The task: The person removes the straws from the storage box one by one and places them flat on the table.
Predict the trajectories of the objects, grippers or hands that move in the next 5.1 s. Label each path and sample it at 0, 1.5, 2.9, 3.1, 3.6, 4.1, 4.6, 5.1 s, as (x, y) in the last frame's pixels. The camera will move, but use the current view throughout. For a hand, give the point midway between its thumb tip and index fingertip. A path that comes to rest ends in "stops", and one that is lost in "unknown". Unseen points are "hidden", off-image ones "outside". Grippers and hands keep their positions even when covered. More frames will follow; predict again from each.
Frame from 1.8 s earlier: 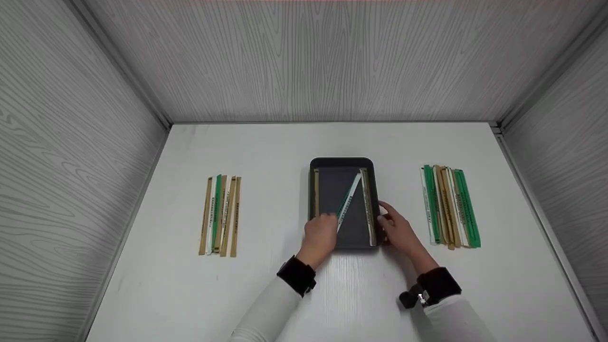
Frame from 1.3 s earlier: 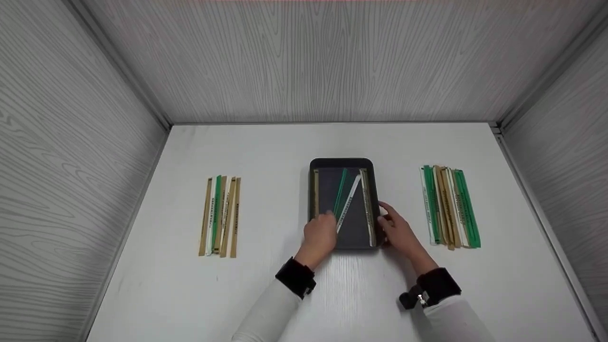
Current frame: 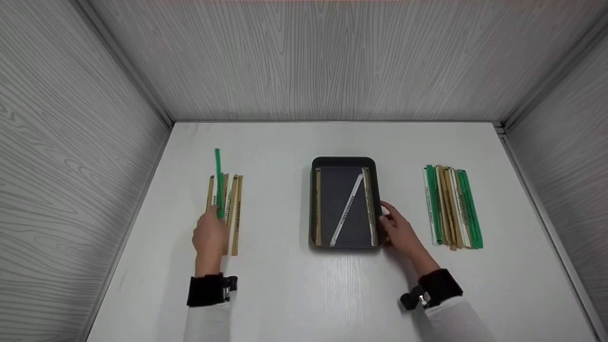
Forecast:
white wrapped straw: (347, 208) (347, 208) (346, 209) (346, 209) (346, 206) (350, 202) (318, 184) (258, 187)

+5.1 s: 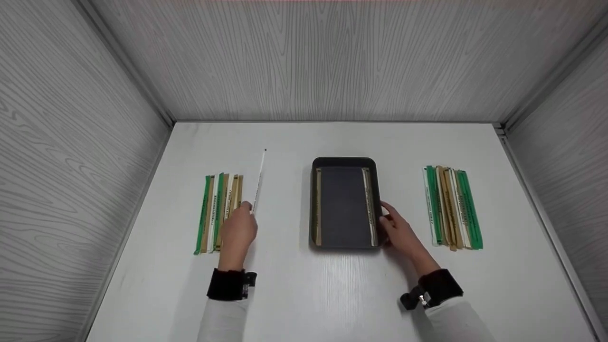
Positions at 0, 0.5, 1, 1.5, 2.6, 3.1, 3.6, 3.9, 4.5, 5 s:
white wrapped straw: (258, 187) (227, 193) (232, 205) (238, 211) stops
brown wrapped straw: (318, 206) (318, 206) (318, 206) (318, 206) (318, 206) (318, 206) (327, 205) (335, 205) (344, 206) (344, 203)
left hand: (248, 206) (221, 212) (225, 221) (229, 223) (324, 220) (328, 225) (329, 224) (326, 227) (331, 220) (331, 217)

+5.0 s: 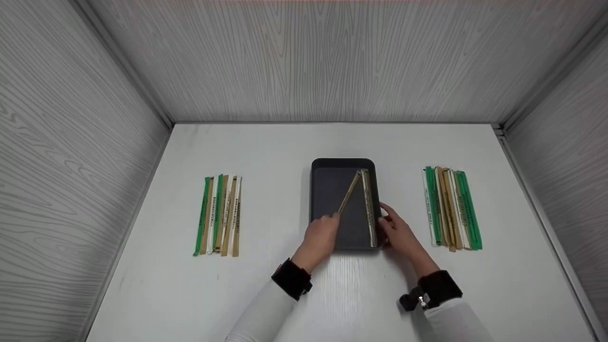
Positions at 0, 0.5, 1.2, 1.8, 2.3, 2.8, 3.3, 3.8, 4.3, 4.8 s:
brown wrapped straw: (343, 204) (321, 181) (226, 200) (224, 211) stops
white wrapped straw: (368, 208) (368, 208) (368, 208) (368, 208) (368, 208) (368, 208) (368, 208) (367, 207) (359, 206) (349, 206)
brown wrapped straw: (371, 207) (371, 207) (371, 207) (371, 207) (371, 207) (371, 207) (371, 207) (370, 207) (363, 207) (354, 208)
left hand: (330, 218) (305, 204) (221, 217) (215, 227) (217, 223) (283, 207) (351, 216) (368, 227) (354, 231) (338, 227)

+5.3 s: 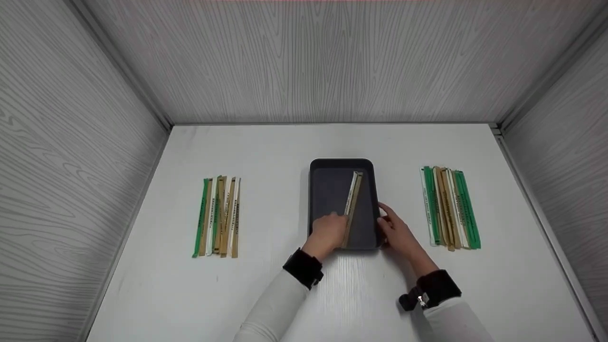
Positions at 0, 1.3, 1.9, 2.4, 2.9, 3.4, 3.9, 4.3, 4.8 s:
white wrapped straw: (348, 206) (341, 189) (300, 170) (252, 192) (239, 209) (245, 214) stops
left hand: (338, 228) (329, 214) (295, 195) (247, 209) (234, 220) (234, 224) (274, 211) (321, 209) (339, 226)

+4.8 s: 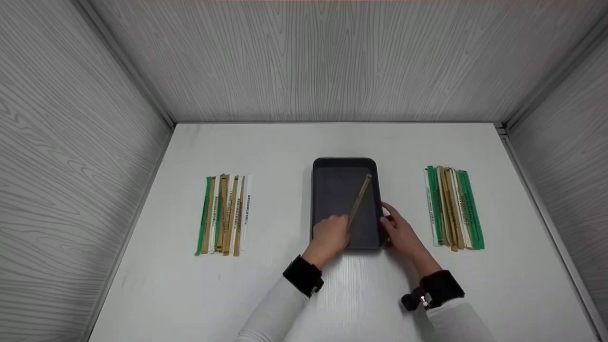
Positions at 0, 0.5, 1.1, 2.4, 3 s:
brown wrapped straw: (354, 210) (353, 209) (351, 201) (242, 204) (241, 210)
left hand: (341, 225) (340, 224) (333, 219) (234, 219) (233, 222)

